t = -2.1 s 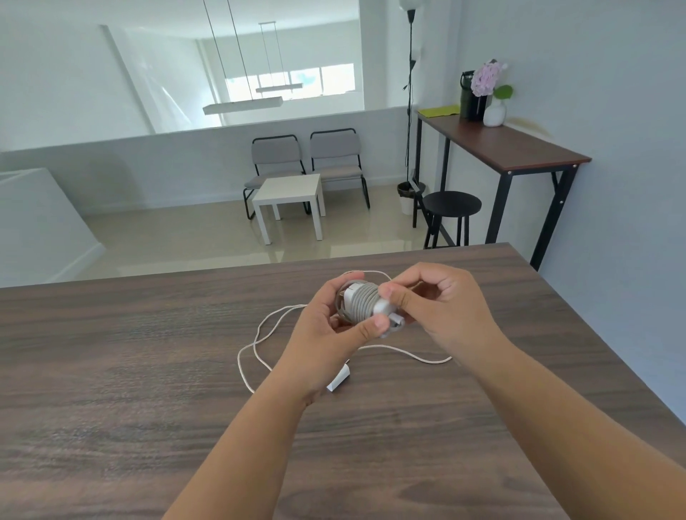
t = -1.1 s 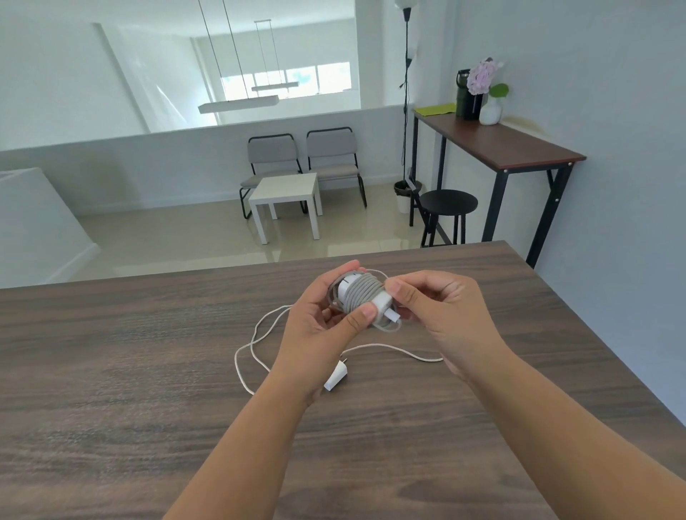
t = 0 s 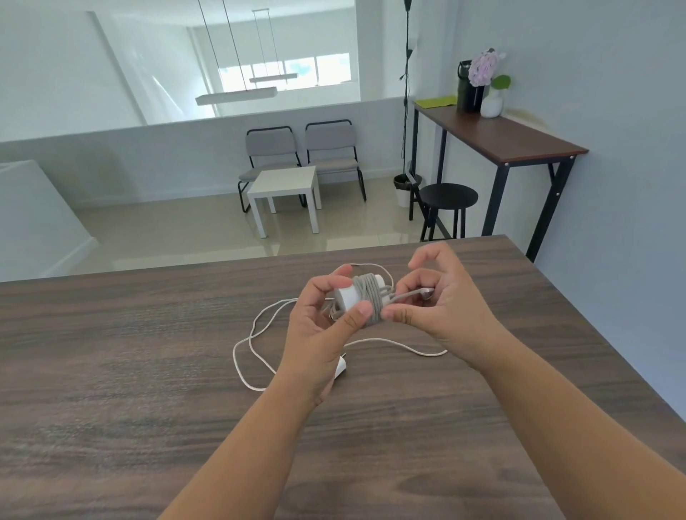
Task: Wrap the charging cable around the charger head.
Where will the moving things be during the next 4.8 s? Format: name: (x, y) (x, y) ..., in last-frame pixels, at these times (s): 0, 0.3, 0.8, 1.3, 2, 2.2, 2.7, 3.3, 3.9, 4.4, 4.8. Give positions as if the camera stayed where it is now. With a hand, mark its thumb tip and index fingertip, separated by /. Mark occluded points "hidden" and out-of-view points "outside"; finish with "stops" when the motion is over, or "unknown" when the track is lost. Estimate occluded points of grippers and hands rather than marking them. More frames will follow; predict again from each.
white three-pin charger with grey cable: (362, 298) (361, 304) (339, 289) (360, 302) (354, 305) (356, 309) (358, 309) (361, 316) (371, 322) (361, 313) (361, 317)
left hand: (371, 310)/(354, 288) (381, 322)/(354, 277) (354, 302)/(330, 263) (377, 319)/(358, 271) (368, 325)/(352, 281) (368, 330)/(355, 282) (370, 331)/(359, 279) (362, 324)/(363, 275) (373, 328)/(372, 281) (357, 318)/(362, 275) (360, 323)/(361, 282)
right hand: (381, 315)/(405, 272) (386, 303)/(419, 251) (407, 311)/(417, 269) (410, 283)/(397, 278) (391, 293)/(381, 295) (394, 298)/(383, 299) (387, 307)/(384, 292) (391, 305)/(388, 299) (402, 312)/(419, 286) (405, 303)/(418, 299) (397, 318)/(392, 305)

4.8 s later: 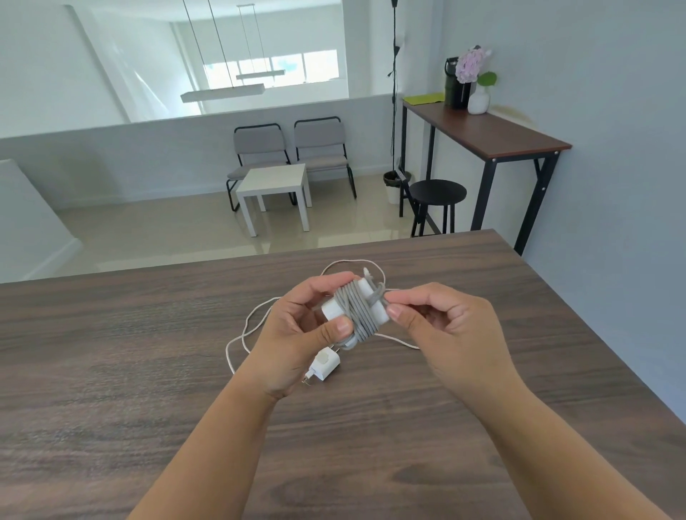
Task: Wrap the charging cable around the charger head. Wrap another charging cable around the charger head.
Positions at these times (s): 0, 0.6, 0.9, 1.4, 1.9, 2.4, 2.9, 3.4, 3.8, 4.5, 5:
white three-pin charger with grey cable: (355, 310) (365, 333) (371, 343) (354, 322) (354, 302) (339, 312) (249, 377) (222, 428) (220, 428) (229, 414) (229, 414)
white two-pin charger with white cable: (324, 363) (324, 363) (324, 363) (324, 363) (324, 363) (324, 363) (324, 363) (324, 363) (324, 363) (310, 361) (322, 282)
left hand: (354, 315)/(354, 275) (360, 328)/(370, 290) (366, 334)/(380, 299) (346, 325)/(358, 290) (341, 300)/(345, 280) (335, 324)/(326, 310) (247, 377)/(242, 371) (229, 426)/(225, 418) (210, 396)/(213, 395) (339, 374)/(325, 351) (345, 278)/(336, 278)
right hand: (391, 310)/(385, 298) (376, 292)/(366, 316) (373, 282)/(370, 286) (365, 290)/(367, 309) (390, 276)/(371, 252) (351, 313)/(358, 287) (272, 362)/(277, 357) (250, 403)/(258, 401) (262, 391)/(267, 389) (365, 364)/(356, 357) (343, 330)/(341, 324)

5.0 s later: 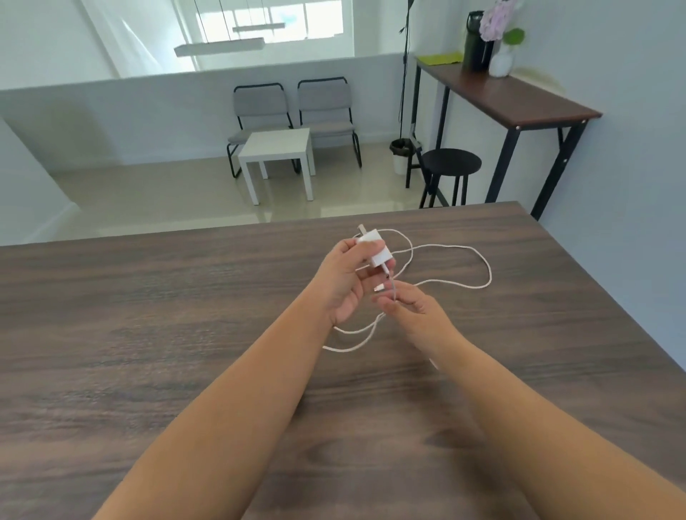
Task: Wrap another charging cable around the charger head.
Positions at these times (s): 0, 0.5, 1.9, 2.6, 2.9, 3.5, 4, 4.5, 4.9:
white two-pin charger with white cable: (375, 249) (292, 184) (417, 255) (457, 257) (443, 242) (460, 284) (478, 302) (449, 251) (427, 251)
left hand: (382, 247)/(371, 246) (275, 175)/(292, 184) (392, 247)/(402, 235) (437, 261)/(428, 236) (418, 246)/(404, 228) (438, 288)/(419, 252) (449, 304)/(445, 265) (423, 257)/(407, 230) (397, 248)/(386, 231)
right hand: (376, 299)/(373, 294) (464, 236)/(464, 255) (454, 264)/(449, 278) (438, 245)/(424, 255) (433, 280)/(410, 267) (445, 282)/(443, 283) (464, 255)/(471, 260) (422, 288)/(410, 298) (427, 287)/(415, 289)

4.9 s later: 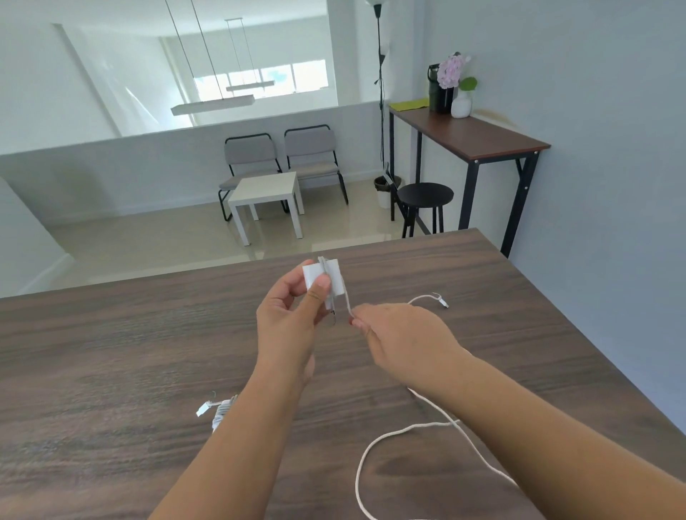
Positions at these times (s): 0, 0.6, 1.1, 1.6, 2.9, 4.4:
white two-pin charger with white cable: (324, 280) (325, 283) (343, 297) (363, 316) (327, 289) (363, 323)
left hand: (326, 279)/(318, 264) (325, 279)/(320, 270) (354, 303)/(343, 271) (367, 317)/(368, 287) (335, 297)/(316, 280) (359, 326)/(353, 300)
right hand: (358, 314)/(352, 316) (356, 322)/(345, 320) (359, 273)/(378, 281) (366, 274)/(378, 291) (338, 312)/(344, 329) (353, 276)/(369, 289)

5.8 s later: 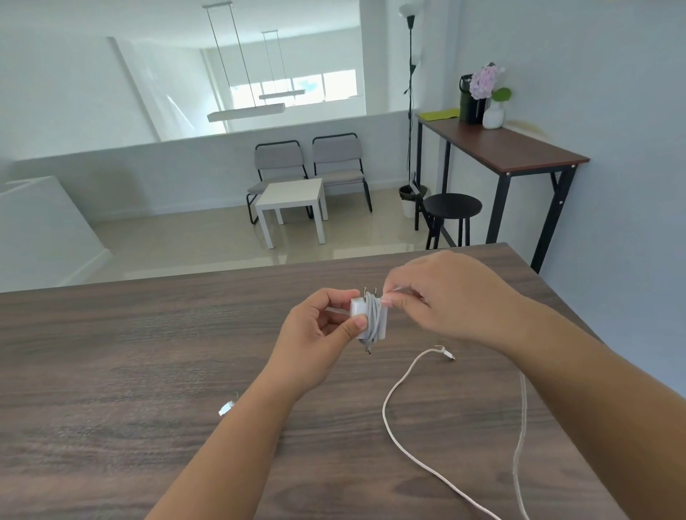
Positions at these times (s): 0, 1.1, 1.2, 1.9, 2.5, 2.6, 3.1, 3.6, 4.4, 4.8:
white two-pin charger with white cable: (369, 319) (386, 312) (384, 305) (358, 292) (325, 280) (324, 279) (319, 281) (381, 323) (349, 289) (369, 292)
left hand: (361, 321)/(360, 298) (375, 313)/(378, 287) (374, 306)/(378, 280) (349, 289)/(347, 272) (307, 284)/(319, 272) (306, 284)/(318, 269) (302, 279)/(319, 260) (381, 318)/(396, 304) (334, 273)/(355, 256) (351, 280)/(369, 265)
right hand: (379, 292)/(383, 299) (389, 287)/(375, 297) (385, 292)/(369, 300) (386, 324)/(409, 345) (387, 327)/(396, 343) (390, 329)/(396, 342) (396, 343)/(400, 359) (387, 296)/(390, 313) (428, 301)/(412, 319) (404, 316)/(377, 303)

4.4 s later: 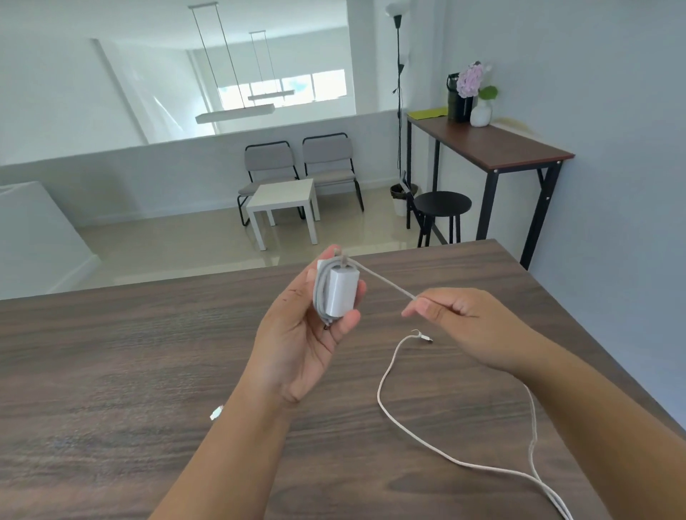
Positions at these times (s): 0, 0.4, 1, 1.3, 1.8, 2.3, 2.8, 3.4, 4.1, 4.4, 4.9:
white two-pin charger with white cable: (337, 289) (357, 292) (349, 302) (361, 300) (358, 290) (372, 318) (385, 318) (390, 320) (381, 322) (361, 304) (371, 296)
left hand: (321, 274)/(341, 256) (338, 280)/(356, 264) (333, 291)/(351, 279) (344, 295)/(362, 287) (355, 294)/(343, 272) (373, 318)/(365, 294) (379, 319)/(382, 284) (386, 320)/(386, 292) (370, 321)/(368, 297) (345, 297)/(341, 294) (391, 334)/(359, 283)
right hand: (415, 299)/(400, 318) (392, 314)/(366, 302) (391, 320)/(379, 312) (403, 326)/(389, 328) (372, 336)/(368, 338) (392, 299)/(392, 310) (386, 281)/(386, 300) (391, 260)/(384, 267) (382, 291)/(376, 296) (381, 308)/(361, 288) (367, 311)/(362, 291)

